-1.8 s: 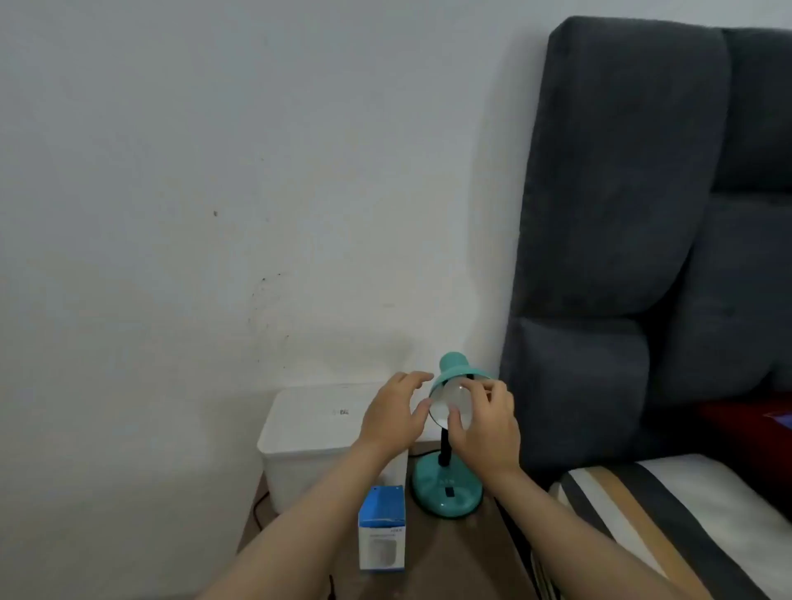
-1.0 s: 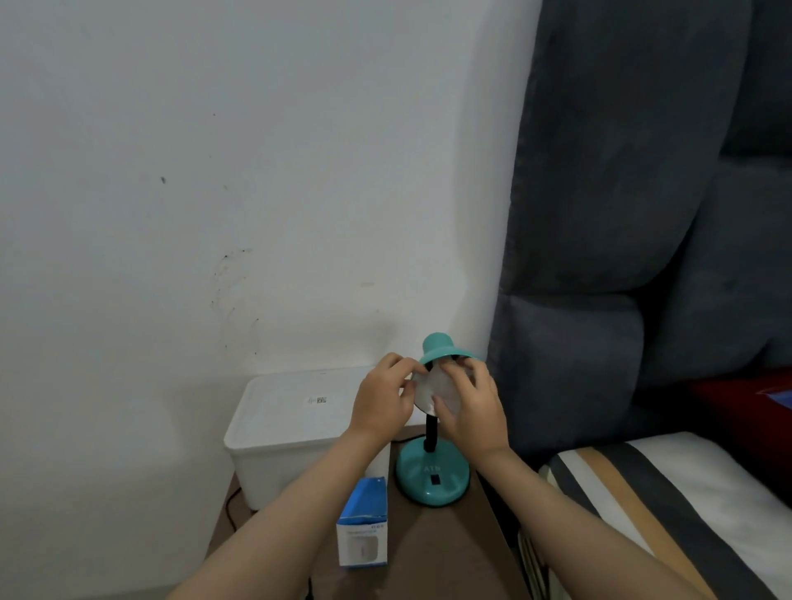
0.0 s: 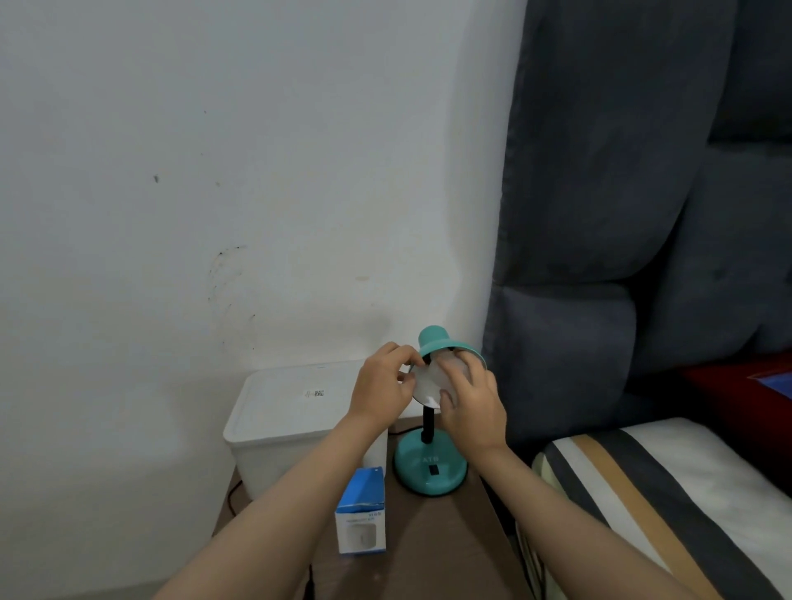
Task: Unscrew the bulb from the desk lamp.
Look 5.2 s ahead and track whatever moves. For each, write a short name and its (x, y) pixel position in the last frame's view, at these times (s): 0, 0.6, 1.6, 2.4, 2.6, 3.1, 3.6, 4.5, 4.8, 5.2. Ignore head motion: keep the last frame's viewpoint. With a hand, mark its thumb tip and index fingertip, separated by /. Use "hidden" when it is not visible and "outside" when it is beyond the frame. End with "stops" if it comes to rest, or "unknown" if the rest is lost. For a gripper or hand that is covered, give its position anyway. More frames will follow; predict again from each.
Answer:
left hand: (407, 374)/(423, 365) (407, 374)/(422, 367) (406, 377)/(432, 348) stops
right hand: (444, 396)/(439, 357) (436, 392)/(448, 355) (434, 379)/(451, 353) (436, 382)/(456, 355) (441, 393)/(446, 355) (442, 397)/(442, 356) (439, 395)/(448, 354) (440, 392)/(442, 358) (444, 394)/(438, 363) (433, 381)/(471, 361)

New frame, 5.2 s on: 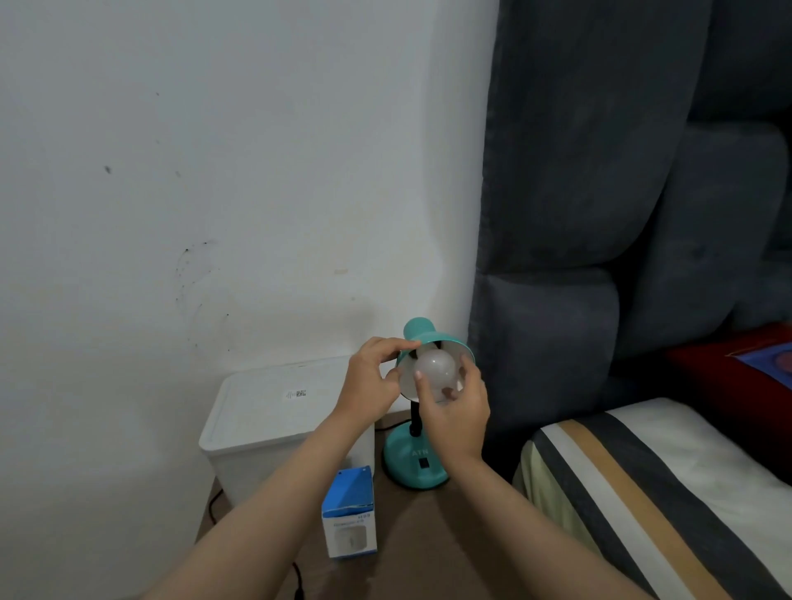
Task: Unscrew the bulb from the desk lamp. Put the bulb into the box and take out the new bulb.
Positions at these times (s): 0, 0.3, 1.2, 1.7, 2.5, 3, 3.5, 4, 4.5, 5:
white light bulb: (437, 369) (432, 376) (414, 474) (372, 523) (363, 531) (345, 536) stops
white light bulb: hidden hidden hidden hidden hidden hidden (333, 520) (333, 520) (332, 516) (350, 471)
blue and white bulb carton: (349, 512) (349, 512) (349, 512) (352, 511) (350, 510) (341, 515) (333, 536) stops
left hand: (397, 372)/(420, 342) (399, 371)/(420, 341) (368, 463)/(366, 436) (351, 506)/(342, 474) (352, 508)/(336, 472) (338, 519)/(321, 493) (334, 533)/(310, 489) (335, 540)/(308, 477) stops
right hand: (419, 375)/(457, 352) (423, 394)/(433, 362) (416, 472)/(442, 438) (389, 523)/(408, 495) (391, 503)/(393, 480) (369, 514)/(360, 487) (360, 514)/(353, 455) (347, 509)/(346, 478) (324, 520)/(329, 489) (353, 448)/(343, 442)

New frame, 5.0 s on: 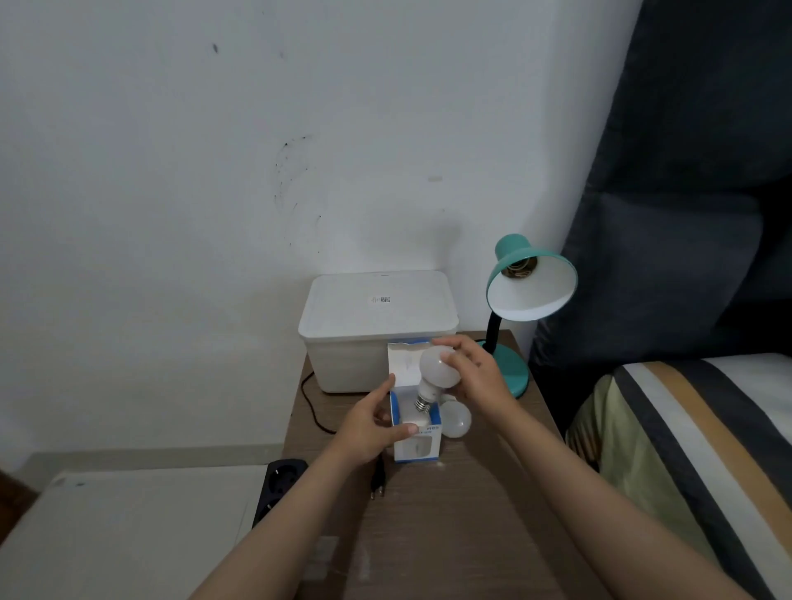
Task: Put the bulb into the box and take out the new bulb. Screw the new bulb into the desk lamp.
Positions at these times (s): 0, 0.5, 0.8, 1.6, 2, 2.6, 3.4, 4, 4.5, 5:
white light bulb: (437, 372) (473, 408) (464, 399) hidden hidden hidden (568, 351) (557, 299) (531, 289) (533, 285)
left hand: (416, 430)/(390, 376) (420, 430)/(395, 383) (419, 429)/(392, 393) (416, 427)/(399, 392) (406, 417)/(395, 390) (406, 417)/(395, 393) (490, 317)/(486, 284) (496, 288)/(507, 263) (488, 286)/(509, 264) (488, 289)/(511, 271)
right hand: (440, 353)/(432, 346) (437, 382)/(444, 362) (432, 389)/(441, 364) (429, 417)/(430, 403) (429, 415)/(430, 401) (433, 410)/(435, 402) (559, 341)/(574, 327) (536, 315)/(564, 278) (514, 302)/(541, 271) (518, 298)/(546, 268)

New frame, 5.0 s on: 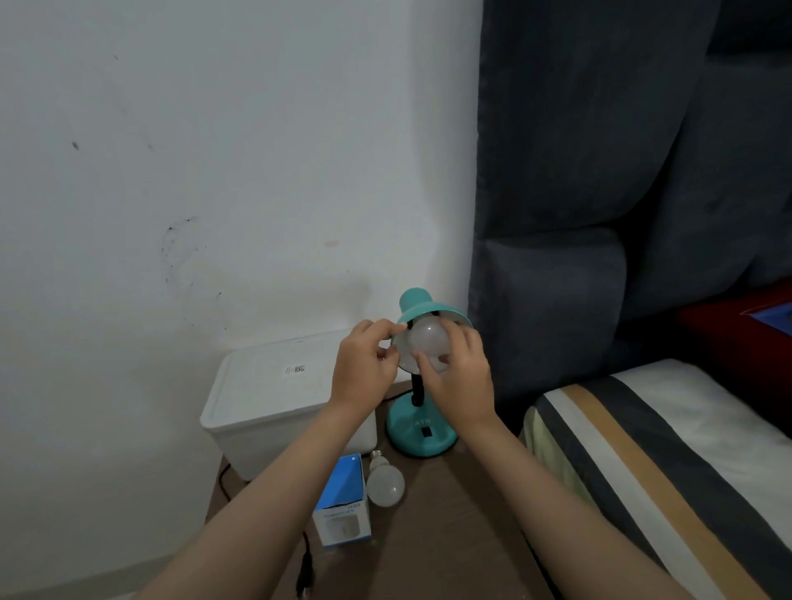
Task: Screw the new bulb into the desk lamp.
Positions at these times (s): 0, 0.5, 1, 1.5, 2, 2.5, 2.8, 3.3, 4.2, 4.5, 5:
right hand: (418, 353)/(439, 319) (419, 354)/(441, 330) (423, 360)/(429, 331) (422, 360)/(432, 327) (426, 364)/(429, 328) (424, 359)/(436, 321) (426, 370)/(434, 325) (419, 366)/(433, 325) (416, 358)/(427, 327) (420, 361)/(427, 325) (423, 366)/(430, 326)

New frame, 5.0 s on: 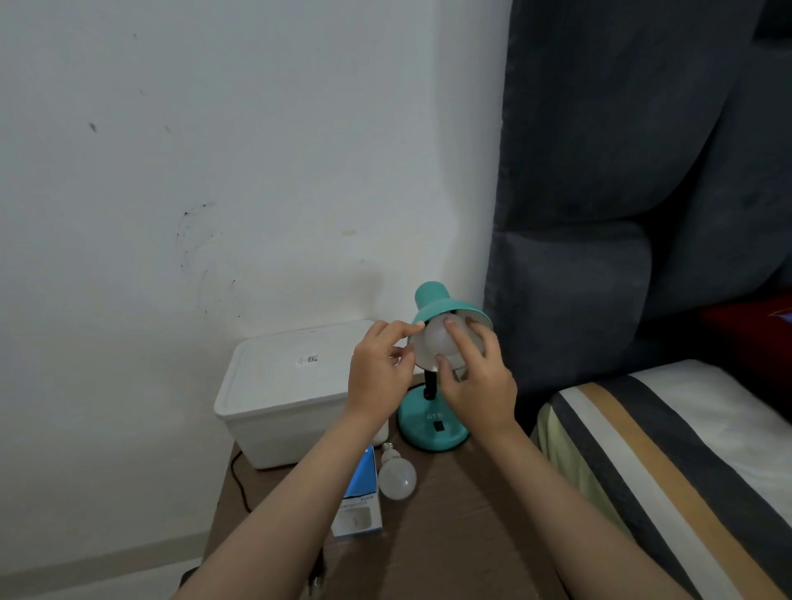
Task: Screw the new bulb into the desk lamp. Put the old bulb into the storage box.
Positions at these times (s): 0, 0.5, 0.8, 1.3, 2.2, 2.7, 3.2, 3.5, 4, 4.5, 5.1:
left hand: (408, 346)/(423, 325) (408, 347)/(423, 326) (406, 346)/(423, 325) (406, 348)/(423, 326) (408, 346)/(425, 326) (406, 348)/(425, 328) (399, 349)/(423, 325) (403, 353)/(420, 322) (290, 391)/(274, 361) (274, 402)/(242, 382) (252, 427)/(196, 382)
right hand: (440, 360)/(449, 320) (440, 358)/(440, 322) (429, 353)/(451, 320) (431, 351)/(462, 317) (444, 357)/(445, 317) (431, 355)/(450, 320) (442, 355)/(448, 315) (447, 353)/(452, 320) (345, 390)/(357, 361) (326, 387)/(362, 353) (314, 413)/(364, 356)

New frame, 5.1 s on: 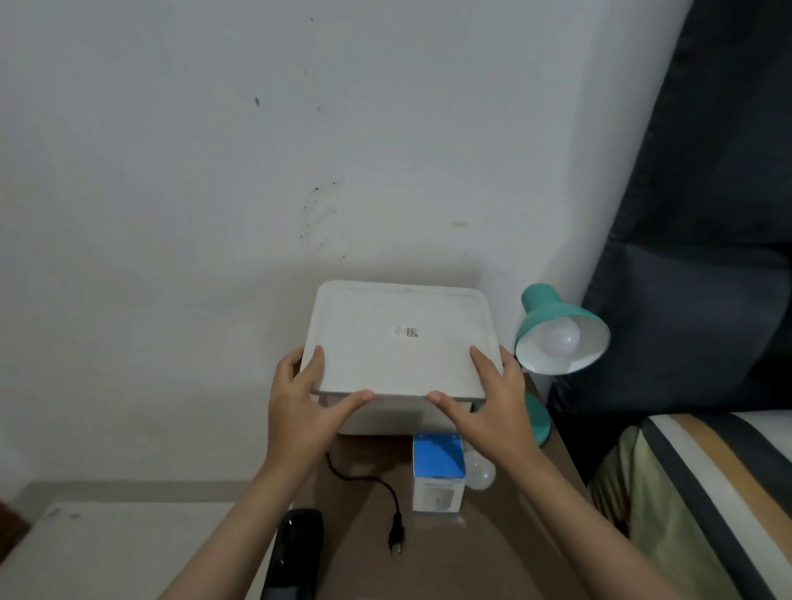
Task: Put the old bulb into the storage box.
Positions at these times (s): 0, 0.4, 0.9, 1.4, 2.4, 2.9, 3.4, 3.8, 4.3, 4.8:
white light bulb: (479, 470) (479, 470) (479, 470) (479, 470) (446, 351) (417, 339) stops
white storage box lid: (403, 339) (463, 567) (458, 578) outside outside outside outside outside (457, 582) (408, 434)
left hand: (370, 394)/(322, 344) outside outside (390, 476)/(356, 438) (375, 367)/(333, 344) (377, 367)/(331, 342) (377, 367)/(322, 344) (403, 552)/(374, 515) outside (376, 544)/(330, 497)
right hand: (431, 392)/(472, 346) outside outside (488, 526)/(487, 486) (431, 366)/(449, 340) (412, 346)/(428, 323) (432, 359)/(452, 327) outside/(530, 563) outside (489, 531)/(512, 473)

